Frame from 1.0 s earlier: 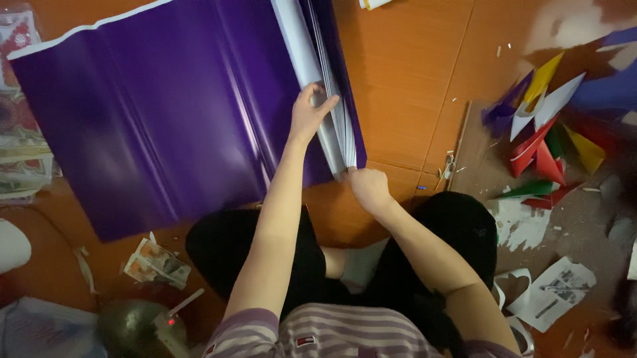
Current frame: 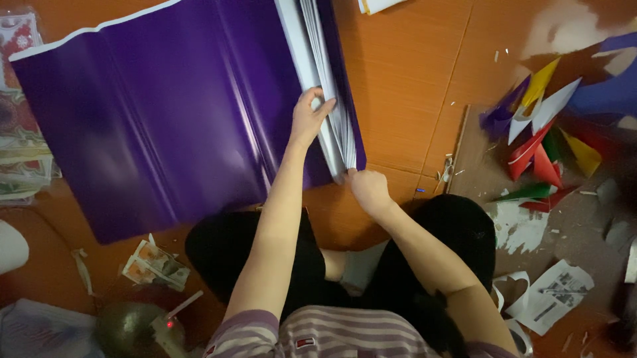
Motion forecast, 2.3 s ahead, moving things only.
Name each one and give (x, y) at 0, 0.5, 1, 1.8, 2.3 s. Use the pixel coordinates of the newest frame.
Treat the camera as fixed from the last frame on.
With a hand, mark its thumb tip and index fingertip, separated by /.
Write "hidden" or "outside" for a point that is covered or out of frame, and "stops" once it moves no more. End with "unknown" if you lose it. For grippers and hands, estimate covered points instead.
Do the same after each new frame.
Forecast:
left hand: (334, 98)/(324, 97) (319, 106)/(322, 75) (340, 96)/(327, 91) stops

